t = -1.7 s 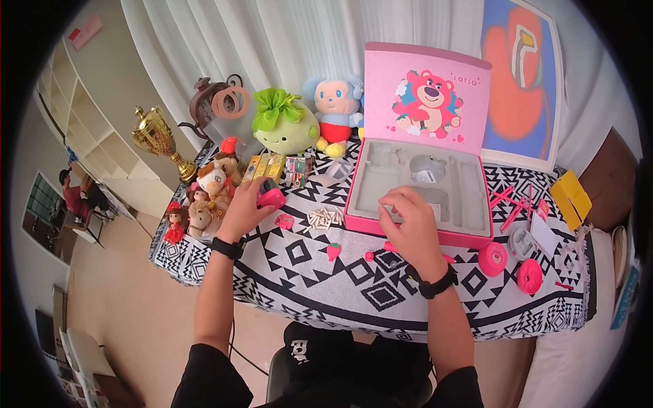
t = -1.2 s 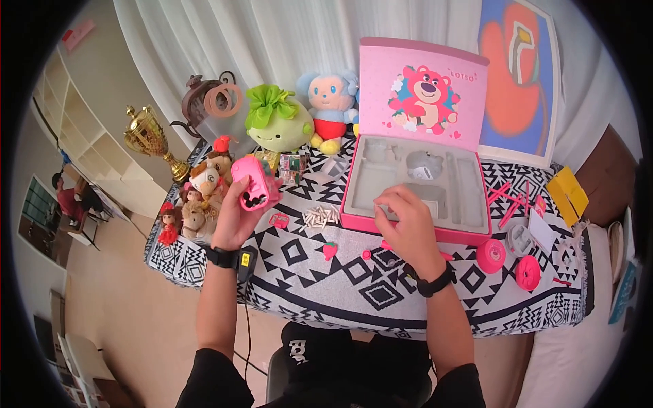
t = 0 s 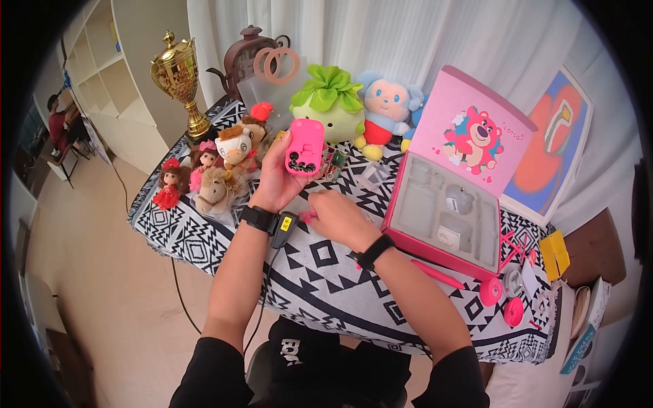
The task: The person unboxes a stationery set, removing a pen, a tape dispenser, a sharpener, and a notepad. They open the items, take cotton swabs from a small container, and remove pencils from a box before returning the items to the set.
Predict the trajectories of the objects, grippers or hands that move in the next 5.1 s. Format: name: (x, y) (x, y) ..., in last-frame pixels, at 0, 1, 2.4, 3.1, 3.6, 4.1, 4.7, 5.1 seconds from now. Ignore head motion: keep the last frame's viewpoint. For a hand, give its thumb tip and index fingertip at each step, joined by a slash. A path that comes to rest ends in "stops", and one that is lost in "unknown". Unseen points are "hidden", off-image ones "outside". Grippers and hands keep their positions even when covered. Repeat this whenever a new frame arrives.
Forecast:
pink electric pencil sharpener: (304, 148) (390, 230) (390, 227) (390, 228) (390, 228) (393, 229) (395, 231) (394, 235)
pink battery cover: (307, 216) (410, 250) (406, 254) (403, 255) (415, 250) (418, 251) (399, 259) (396, 259)
left hand: (282, 131)/(313, 130) (394, 243)/(393, 195) (392, 236)/(388, 190) (392, 235)/(389, 192) (393, 235)/(389, 192) (391, 230)/(391, 194) (394, 231)/(393, 198) (396, 237)/(395, 203)
right hand: (315, 215)/(318, 208) (410, 261)/(420, 241) (402, 266)/(406, 242) (405, 260)/(408, 244) (413, 255)/(419, 237) (416, 256)/(419, 239) (406, 260)/(408, 250) (404, 263)/(405, 252)

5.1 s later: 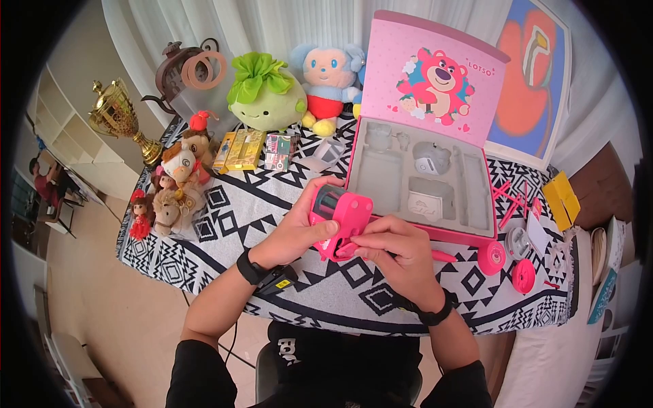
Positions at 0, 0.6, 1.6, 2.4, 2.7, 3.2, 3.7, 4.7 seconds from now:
pink electric pencil sharpener: (342, 219) (341, 221) (343, 223) (357, 220) (354, 220) (347, 179) (433, 177) (449, 197)
left hand: (338, 224)/(340, 181) (345, 231)/(344, 183) (333, 217)/(342, 179) (338, 256)/(347, 180) (342, 254)/(350, 181) (338, 208)/(339, 146) (422, 201)/(444, 152) (432, 209)/(454, 182)
right hand: (360, 251)/(355, 238) (361, 251)/(353, 241) (358, 245)/(365, 242) (372, 231)/(380, 194) (371, 230)/(379, 195) (407, 214)/(409, 217) (366, 267)/(373, 266) (398, 237)/(408, 239)

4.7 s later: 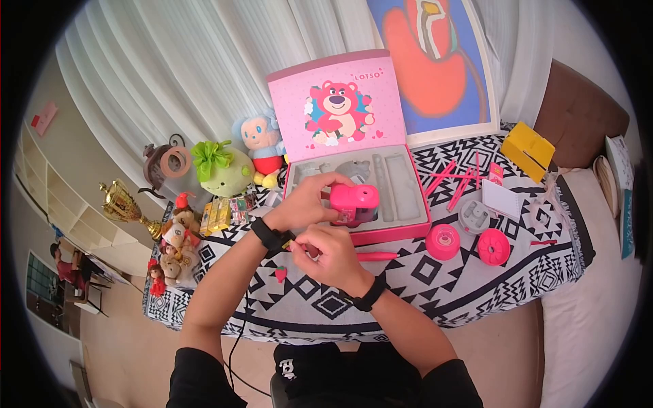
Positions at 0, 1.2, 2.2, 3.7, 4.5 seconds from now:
left hand: (340, 218)/(354, 188) (332, 216)/(341, 187) (332, 217)/(344, 180) (344, 212)/(347, 192) (346, 227)/(351, 190)

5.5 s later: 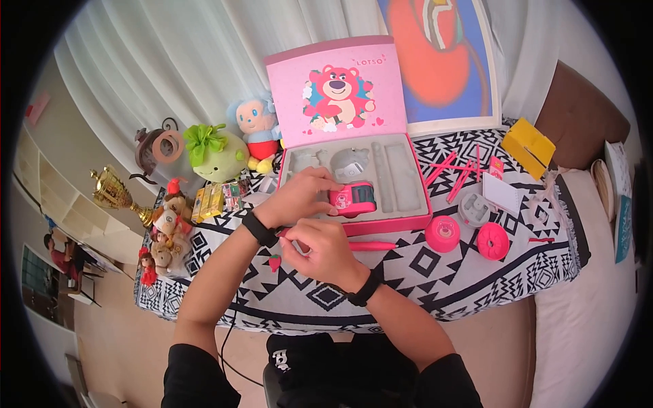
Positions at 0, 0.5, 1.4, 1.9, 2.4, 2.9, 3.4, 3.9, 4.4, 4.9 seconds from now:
pink electric eraser pen: (369, 246) (369, 246) (369, 246) (366, 244) (331, 229) (311, 232) (304, 236) (310, 244) (311, 244) (313, 249)
small metal eraser holder: hidden hidden (326, 263) (326, 263) (326, 263) (326, 263) (325, 226) (326, 232) (327, 234) (283, 227)
left hand: (330, 213)/(342, 190) (248, 208)/(253, 198) (273, 237)/(274, 230) (273, 244)/(274, 234) (255, 241)/(271, 227) (262, 246)/(277, 237) (266, 247)/(275, 233) (273, 251)/(283, 237) (274, 252)/(284, 236) (275, 255)/(286, 240)
right hand: (282, 241)/(290, 242) (288, 233)/(295, 237) (317, 211)/(320, 211) (346, 256)/(346, 245) (312, 254)/(313, 238) (321, 270)/(325, 254) (331, 229)/(327, 221) (328, 240)/(319, 229) (326, 244)/(316, 229) (316, 241)/(324, 245)

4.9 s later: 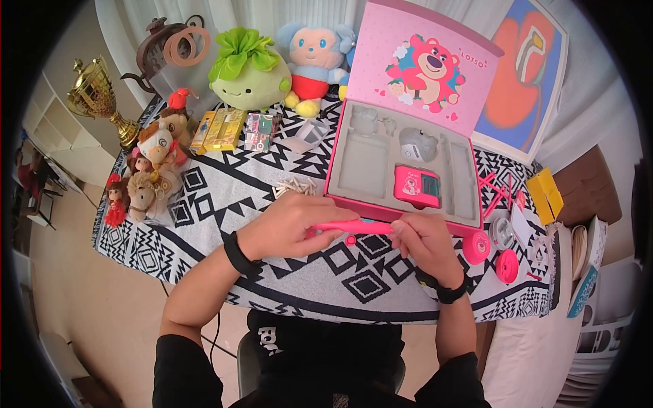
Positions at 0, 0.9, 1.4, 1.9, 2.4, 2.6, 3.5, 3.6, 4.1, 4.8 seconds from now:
pink electric eraser pen: (352, 226) (313, 186) (317, 192) (318, 198) (320, 199) (325, 205) (469, 176) (462, 177) (448, 165) (447, 169)
small pink end cap: (350, 241) (375, 225) (380, 223) (380, 225) (376, 229) hidden hidden hidden hidden hidden
small metal eraser holder: (351, 199) (255, 157) (255, 161) (252, 173) (260, 168) (270, 169) hidden hidden hidden hidden
left hand: (334, 234)/(353, 218) (322, 200)/(321, 172) (330, 210)/(324, 185) (332, 216)/(320, 192) (332, 217)/(322, 191) (336, 227)/(330, 201) (341, 226)/(346, 201) (340, 224)/(347, 203) (338, 214)/(346, 205) (330, 201)/(334, 198)
right hand: (392, 229)/(392, 234) (377, 232)/(376, 222) (377, 234)/(380, 213) (380, 230)/(378, 219) (370, 231)/(369, 225) (363, 248)/(366, 243) (460, 209)/(464, 202) (466, 197)/(470, 194) (449, 183)/(454, 183) (451, 183)/(451, 177)

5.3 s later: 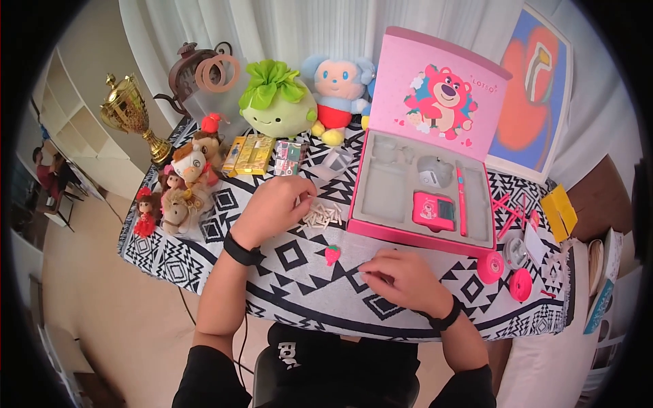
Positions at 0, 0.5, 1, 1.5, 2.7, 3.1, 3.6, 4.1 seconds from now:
strawberry-shaped eraser: (333, 254) (335, 257) (357, 260) (360, 265) (411, 154) stops
left hand: (308, 203)/(312, 196) (327, 259)/(332, 245) (354, 267)/(352, 251) (357, 267)/(353, 249) (328, 199)/(318, 196) (299, 179)/(294, 176) (308, 191)/(308, 164) (318, 174)/(313, 154)
right hand: (368, 279)/(365, 272) (371, 274)/(369, 268) (369, 273)/(365, 262) (363, 264)/(365, 258) (414, 152)/(418, 155) (396, 189)/(402, 191) (352, 261)/(356, 259) (357, 266)/(359, 262)

